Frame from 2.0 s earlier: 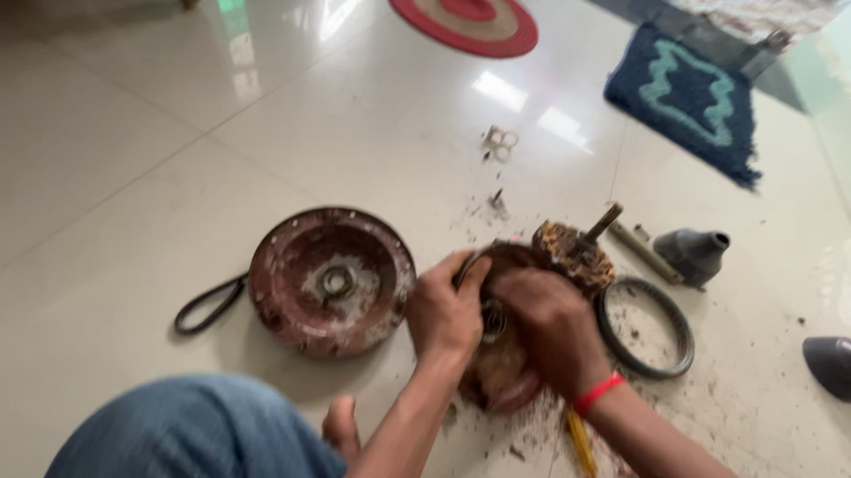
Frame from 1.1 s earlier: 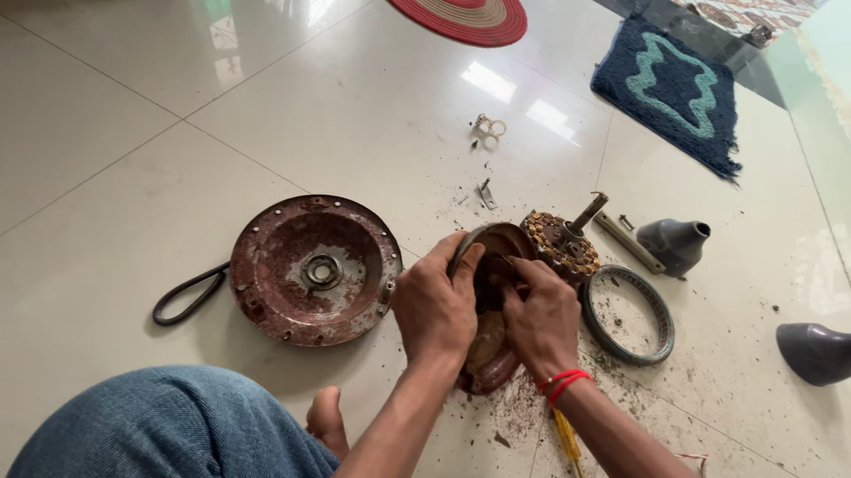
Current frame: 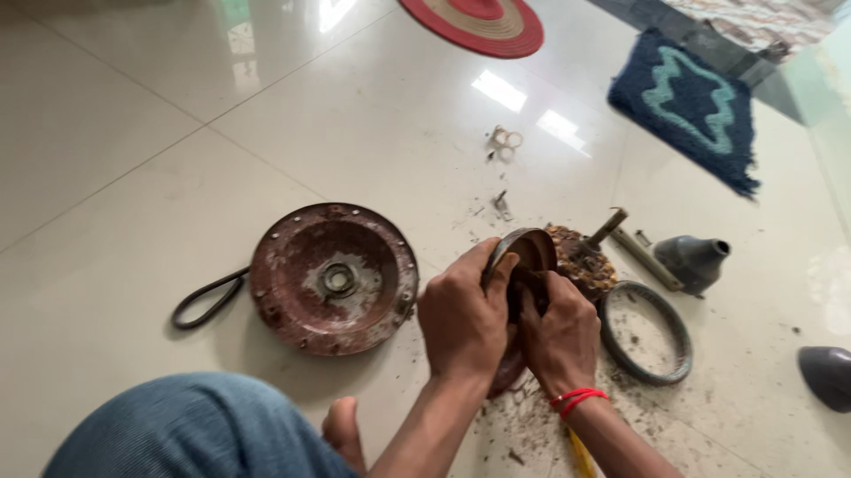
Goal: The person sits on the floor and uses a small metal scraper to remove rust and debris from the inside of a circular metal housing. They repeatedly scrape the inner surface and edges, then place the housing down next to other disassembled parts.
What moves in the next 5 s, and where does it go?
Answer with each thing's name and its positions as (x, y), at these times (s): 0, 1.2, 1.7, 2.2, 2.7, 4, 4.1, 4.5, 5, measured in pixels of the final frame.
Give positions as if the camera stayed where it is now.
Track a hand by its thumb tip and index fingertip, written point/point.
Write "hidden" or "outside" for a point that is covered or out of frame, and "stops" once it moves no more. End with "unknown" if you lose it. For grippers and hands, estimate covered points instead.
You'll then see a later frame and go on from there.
rusty brown round fan housing: (513, 313) (482, 339) (491, 331) (510, 340) (498, 337) (509, 343) stops
folded brown sandpaper piece: (531, 283) hidden hidden (513, 284) hidden (513, 282) (508, 282) (528, 284) (504, 287)
left hand: (509, 250)/(494, 241) (480, 255)/(456, 254) (470, 265)/(471, 270) (478, 283)/(473, 270) (466, 283)/(470, 279) (472, 286)/(479, 281) (473, 286)/(476, 283) (447, 295)/(443, 283) (451, 297)/(448, 289)
right hand: (524, 280)/(535, 281) (468, 310)/(472, 290) (486, 283)/(487, 273) (504, 280)/(509, 284) (477, 283)/(484, 284) (512, 269)/(516, 268) (491, 284)/(494, 282) (512, 290)/(521, 280) (504, 286)/(519, 275)

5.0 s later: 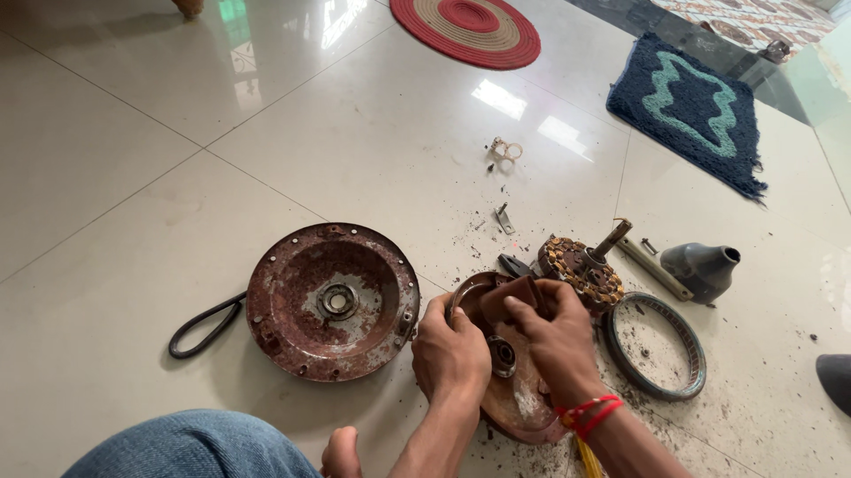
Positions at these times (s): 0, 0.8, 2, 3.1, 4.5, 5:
folded brown sandpaper piece: (509, 300) (520, 289) (527, 288) (535, 309) (529, 292) (564, 321)
left hand: (455, 312)/(452, 304) (481, 303)/(481, 289) (477, 307)/(482, 293) (459, 322)/(449, 308) (460, 332)/(461, 304) (468, 331)/(465, 302)
right hand: (509, 299)/(524, 287) (503, 293)/(519, 289) (513, 291)/(520, 282) (525, 320)/(539, 303) (511, 301)/(511, 292) (553, 330)/(570, 300)

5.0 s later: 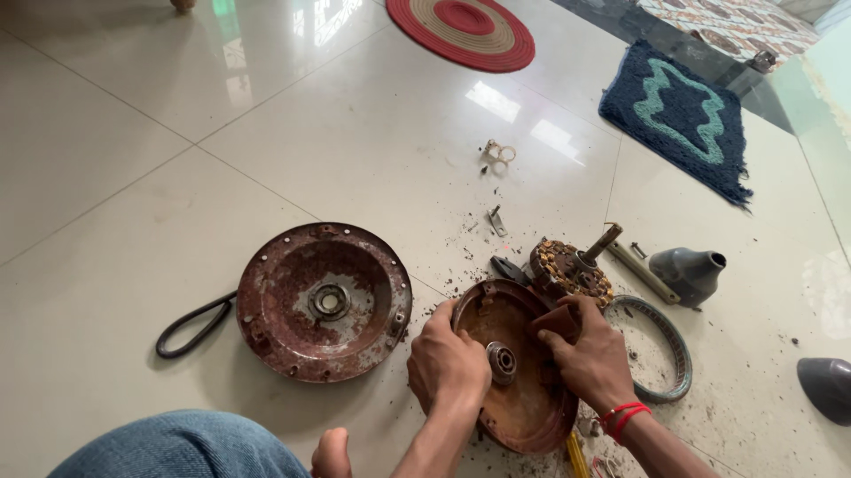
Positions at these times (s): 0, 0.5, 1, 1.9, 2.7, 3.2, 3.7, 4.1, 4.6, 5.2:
rusty brown round fan housing: (512, 365) (516, 375) (496, 384) (493, 367) stops
folded brown sandpaper piece: (555, 323) (541, 330) (511, 337) (535, 333) (527, 340) (522, 343) (528, 361) (515, 376) (495, 405) (483, 412)
left hand: (460, 333)/(457, 303) (472, 325)/(465, 333) (455, 309)/(438, 331) (449, 300)/(446, 318) (444, 302)/(443, 314) (441, 305)/(447, 317) (444, 303)/(443, 313) (443, 304)/(443, 315) (446, 294)/(451, 303) (460, 296)/(455, 291)
right hand: (543, 332)/(561, 302) (531, 337)/(542, 319) (497, 350)/(513, 322) (534, 316)/(536, 296) (523, 349)/(536, 322) (510, 348)/(530, 324) (524, 351)/(523, 338) (513, 378)/(521, 331) (496, 407)/(489, 395) (481, 410)/(461, 380)

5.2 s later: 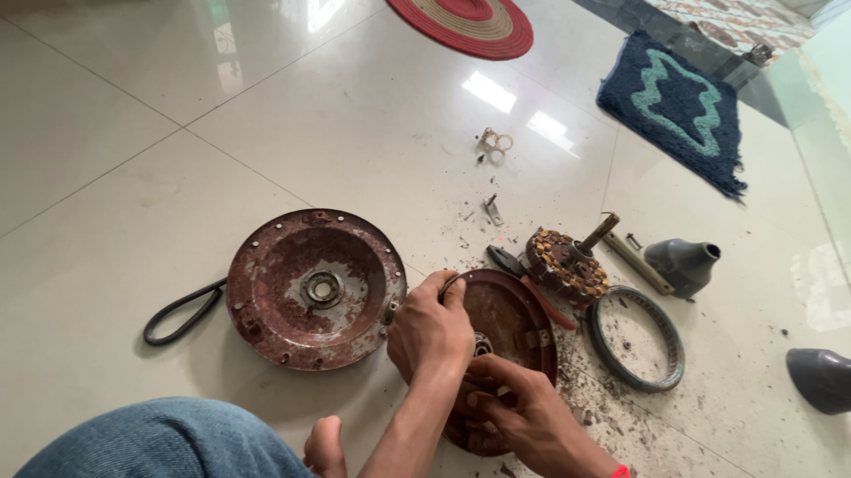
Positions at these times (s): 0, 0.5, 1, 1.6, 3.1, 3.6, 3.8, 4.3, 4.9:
rusty brown round fan housing: (489, 356) (487, 351) (483, 341) (477, 367) (484, 356) (481, 363) (486, 363) (506, 305) (503, 317)
folded brown sandpaper piece: (476, 401) (482, 402) (462, 397) (456, 419) (526, 358) (534, 354) (579, 351) (559, 343) (557, 362)
left hand: (455, 286)/(450, 281) (454, 281)/(448, 275) (448, 272)/(440, 265) (452, 301)/(447, 281) (456, 297)/(440, 279) (447, 300)/(437, 277) (454, 288)/(443, 284) (491, 254)/(464, 252) (463, 300)/(478, 286)
right hand: (475, 399)/(455, 369) (497, 407)/(471, 385) (484, 403)/(446, 363) (461, 430)/(438, 396) (526, 369)/(508, 340) (527, 378)/(525, 336) (562, 362)/(575, 328) (544, 304)/(534, 286) (540, 334)/(551, 296)

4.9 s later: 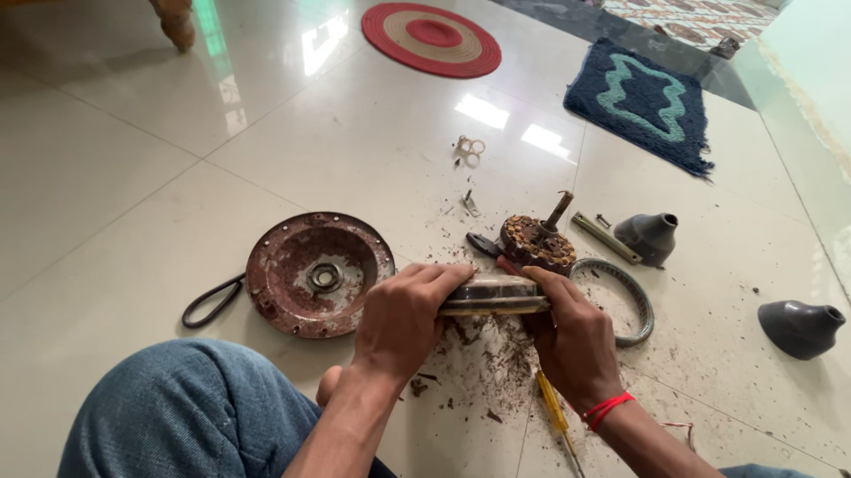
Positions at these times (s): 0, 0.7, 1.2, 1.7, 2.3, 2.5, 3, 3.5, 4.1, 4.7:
rusty brown round fan housing: (489, 295) (497, 282) (460, 278) (463, 292) (467, 290) (462, 292) (470, 304) (482, 307) stops
maroon fan cover with peeling paint: (322, 275) (322, 275) (322, 275) (322, 275) (323, 283) (326, 287) (349, 281) (432, 290) (449, 300) (462, 304)
folded brown sandpaper piece: (535, 323) (533, 313) (504, 322) (551, 315) (551, 315) (551, 315) (551, 315) (551, 315) (564, 301) (478, 342)
left hand: (451, 282)/(464, 270) (445, 278)/(455, 259) (429, 301)/(415, 317) (422, 306)/(404, 303) (342, 232)/(331, 209) (326, 260)/(303, 222) (336, 231)/(309, 240) (399, 264)/(392, 268) (411, 298)/(396, 279) (423, 297)/(416, 283)
right hand: (525, 308)/(530, 272) (546, 302)/(559, 255) (492, 341)/(499, 295) (489, 366)/(497, 329) (492, 370)/(499, 331) (497, 374)/(504, 335) (490, 364)/(497, 327) (505, 350)/(502, 338) (578, 305)/(574, 306) (483, 365)/(476, 346)

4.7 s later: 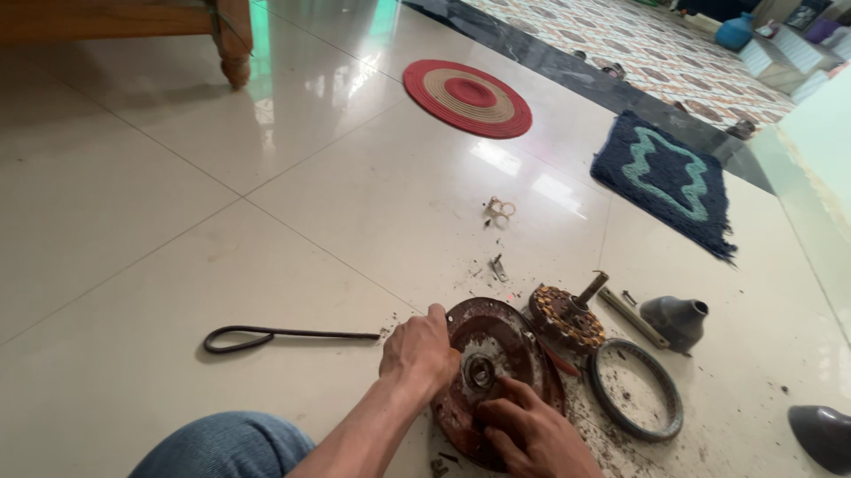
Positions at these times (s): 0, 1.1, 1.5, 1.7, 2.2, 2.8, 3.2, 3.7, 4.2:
maroon fan cover with peeling paint: (484, 374) (493, 368) (493, 368) (498, 366) (503, 364) (498, 360) (496, 361) stops
folded brown sandpaper piece: (495, 414) (515, 415) (500, 419) (503, 417) (505, 415) (496, 406) (491, 413) (502, 411) (502, 411)
left hand: (437, 353)/(431, 337) (449, 334)/(456, 331) (465, 339)/(461, 329) (464, 337)/(458, 329) (467, 343)/(461, 336) (464, 345)/(454, 336) (460, 346)/(452, 335) (463, 344)/(455, 332) (452, 341)/(444, 329)
right hand: (493, 435)/(486, 411) (509, 418)/(502, 402) (503, 420)/(495, 409) (504, 417)/(499, 408) (496, 414)/(498, 404) (488, 410)/(494, 402) (484, 422)/(498, 404) (697, 365)/(738, 306) (516, 399)/(524, 372)

